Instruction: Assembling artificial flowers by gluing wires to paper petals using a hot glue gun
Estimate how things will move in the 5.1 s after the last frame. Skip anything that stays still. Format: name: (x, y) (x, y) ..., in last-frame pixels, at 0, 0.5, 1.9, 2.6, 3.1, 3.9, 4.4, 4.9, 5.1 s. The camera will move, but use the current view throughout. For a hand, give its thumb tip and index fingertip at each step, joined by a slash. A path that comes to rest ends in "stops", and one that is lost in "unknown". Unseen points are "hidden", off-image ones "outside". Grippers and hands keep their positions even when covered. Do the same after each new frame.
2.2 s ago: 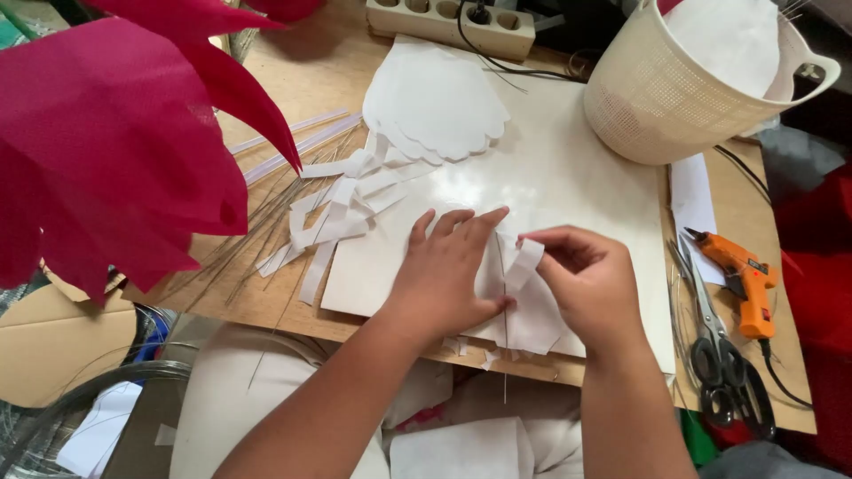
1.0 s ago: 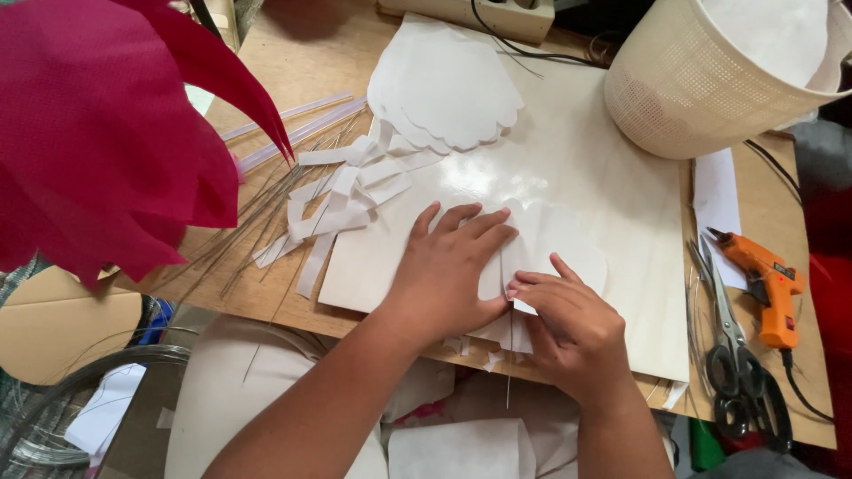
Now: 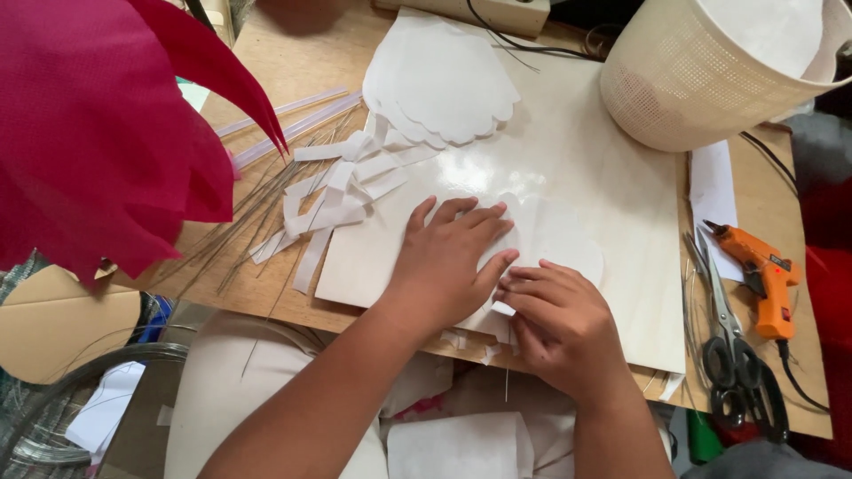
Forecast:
white paper strip: (506, 277) (508, 296) (509, 268) (511, 271) (513, 287) (514, 281) stops
white scalloped paper petal: (532, 251) (525, 265) (517, 263) (519, 271) (525, 276) (520, 264) stops
left hand: (509, 252)/(507, 229) (510, 284)/(510, 227) (495, 293)/(506, 206) (499, 297)/(507, 206) (518, 294)/(509, 205) (508, 287)/(510, 205) (517, 298)/(509, 204) (505, 288)/(509, 206) (519, 287)/(512, 205)
right hand: (519, 308)/(500, 300) (525, 311)/(524, 263) (493, 273)/(514, 222) (503, 277)/(504, 247) (546, 274)/(511, 266) (524, 308)/(512, 261) (508, 291)/(514, 233) (504, 289)/(516, 223) (529, 272)/(540, 213)

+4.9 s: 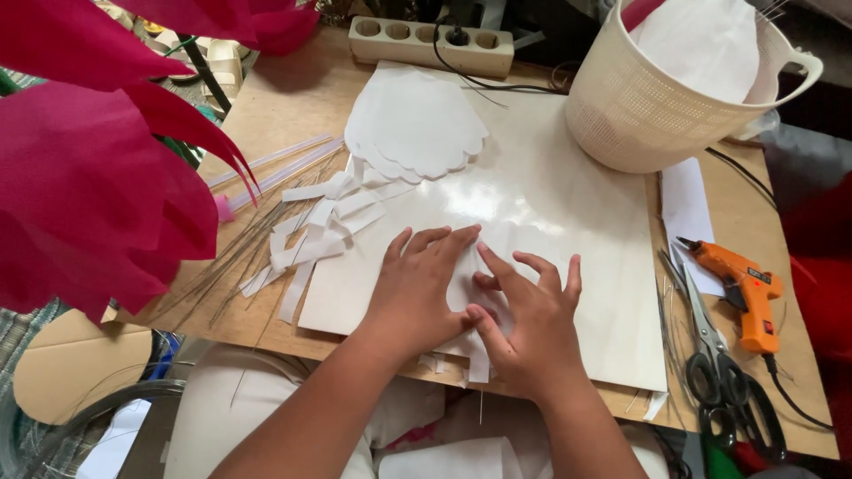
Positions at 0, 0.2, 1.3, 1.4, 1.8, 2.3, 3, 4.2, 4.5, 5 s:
white paper strip: (481, 299) (481, 301) (479, 299) (479, 300) (507, 276) (521, 274) (503, 266) (502, 273) (504, 274) (493, 270)
white scalloped paper petal: (489, 290) (492, 287) (498, 280) (500, 279) (503, 301) (507, 306) (505, 299) (503, 299) (503, 301) (505, 292)
thin metal wire: (481, 402) (481, 402) (481, 402) (481, 402) (481, 402) (489, 348) (486, 344) (481, 330) (482, 331) (482, 321)
left hand: (479, 310)/(478, 233) (491, 309)/(480, 232) (465, 273)/(482, 253) (459, 274)/(484, 251) (478, 298)/(491, 263) (494, 334)/(498, 293) (486, 310)/(497, 275) (493, 352)/(497, 269) (488, 353)/(497, 269) (490, 357)/(488, 257)
right hand: (474, 311)/(481, 248) (495, 293)/(501, 237) (496, 328)/(474, 308) (499, 315)/(485, 292) (506, 292)/(513, 288) (521, 280)/(518, 276) (489, 339)/(543, 225) (488, 333)/(529, 231) (488, 333)/(525, 231) (739, 285)/(786, 262)

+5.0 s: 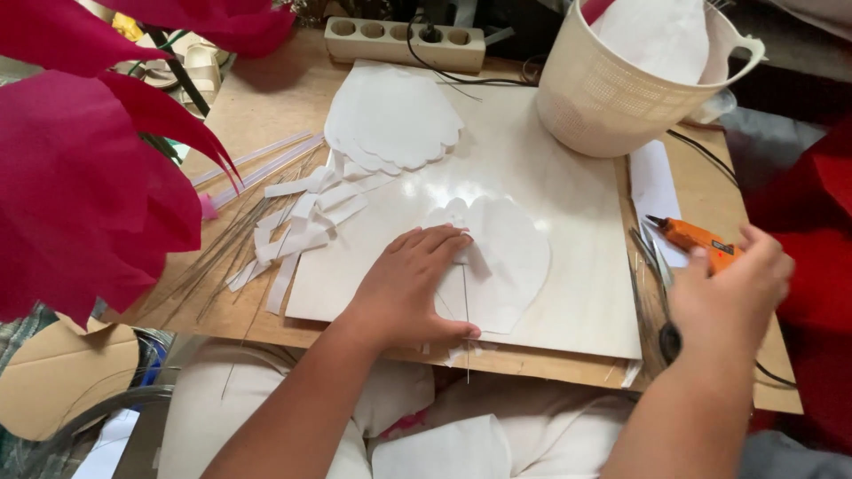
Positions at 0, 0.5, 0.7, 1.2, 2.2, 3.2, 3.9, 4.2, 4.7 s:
orange hot glue gun: (703, 245) (711, 248) (747, 237) (639, 239) (521, 261) (517, 262) (529, 270) (529, 273) (524, 281)
white paper strip: (474, 253) (463, 251) (462, 250) (457, 244) stops
white scalloped paper petal: (485, 267) (473, 254) stops
left hand: (475, 336)/(469, 241) (475, 338)/(470, 231) (476, 338)/(469, 230) (478, 327)/(459, 223) (478, 334)/(454, 217) stops
right hand: (704, 255)/(745, 232) (712, 272)/(735, 283) (743, 264)/(754, 281) (631, 269)/(636, 263) (527, 285)/(528, 293) (525, 287)/(549, 314) (537, 292)/(554, 312) (539, 295)/(565, 321) (533, 303)/(552, 325)

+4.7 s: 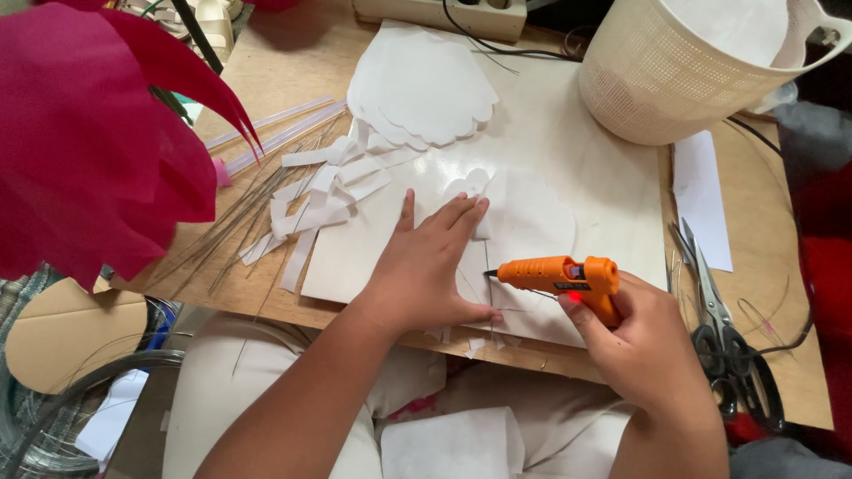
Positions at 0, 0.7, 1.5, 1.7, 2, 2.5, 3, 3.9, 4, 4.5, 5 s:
orange hot glue gun: (567, 277) (573, 295) (569, 296) (569, 296) (570, 294) (580, 298) (578, 303) (567, 295) (573, 296) (575, 305) (580, 324)
right hand: (567, 297)/(584, 321) (575, 318)/(592, 334) (570, 318)/(592, 336) (571, 320)/(588, 334) (573, 320)/(581, 325) (584, 320)/(607, 340) (582, 325)/(603, 340) (572, 319)/(585, 329) (576, 322)/(593, 332) (580, 328)/(600, 340) (587, 347)/(595, 346)

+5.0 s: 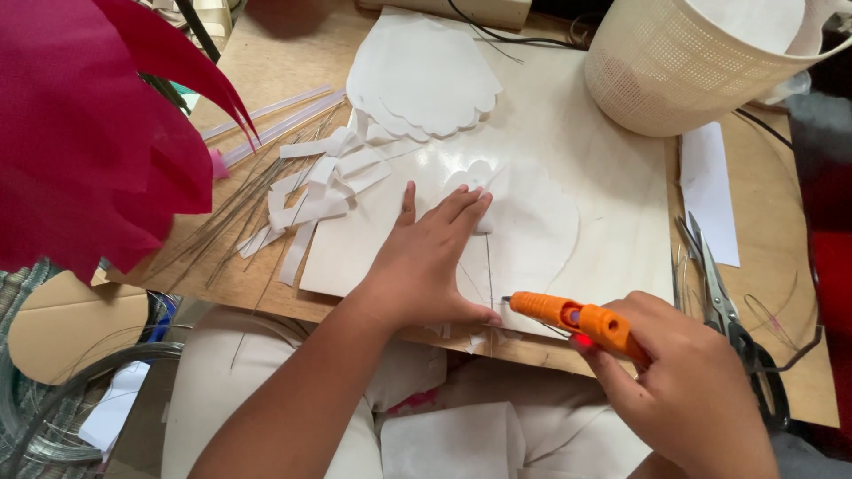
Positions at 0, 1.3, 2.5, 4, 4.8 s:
orange hot glue gun: (583, 319) (768, 254) stops
white paper strip: (483, 220) (485, 217) (511, 213) (491, 261) (492, 254)
left hand: (500, 328)/(488, 198) (499, 328)/(488, 193) (495, 331)/(500, 210) (494, 312)/(478, 248) (503, 263)/(482, 238)
right hand: (590, 343)/(598, 342) (801, 274)/(836, 269) (549, 221)/(541, 212) (508, 314)/(500, 316) (509, 310)/(515, 328)

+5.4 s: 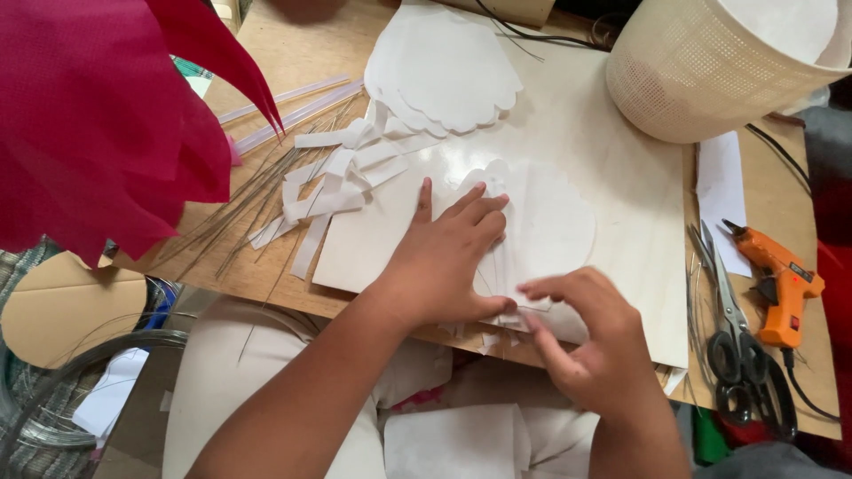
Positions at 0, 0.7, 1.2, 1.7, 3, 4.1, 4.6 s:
left hand: (510, 306)/(497, 238) (517, 318)/(494, 248) (512, 315)/(496, 247) (512, 321)/(494, 248) (507, 323)/(495, 247) (517, 259)/(505, 209) (504, 254)/(510, 219)
right hand: (528, 314)/(522, 294) (523, 317)/(501, 297) (522, 326)/(501, 310) (531, 319)/(503, 299) (537, 305)/(504, 269) (542, 315)/(510, 290) (565, 291)/(548, 247)

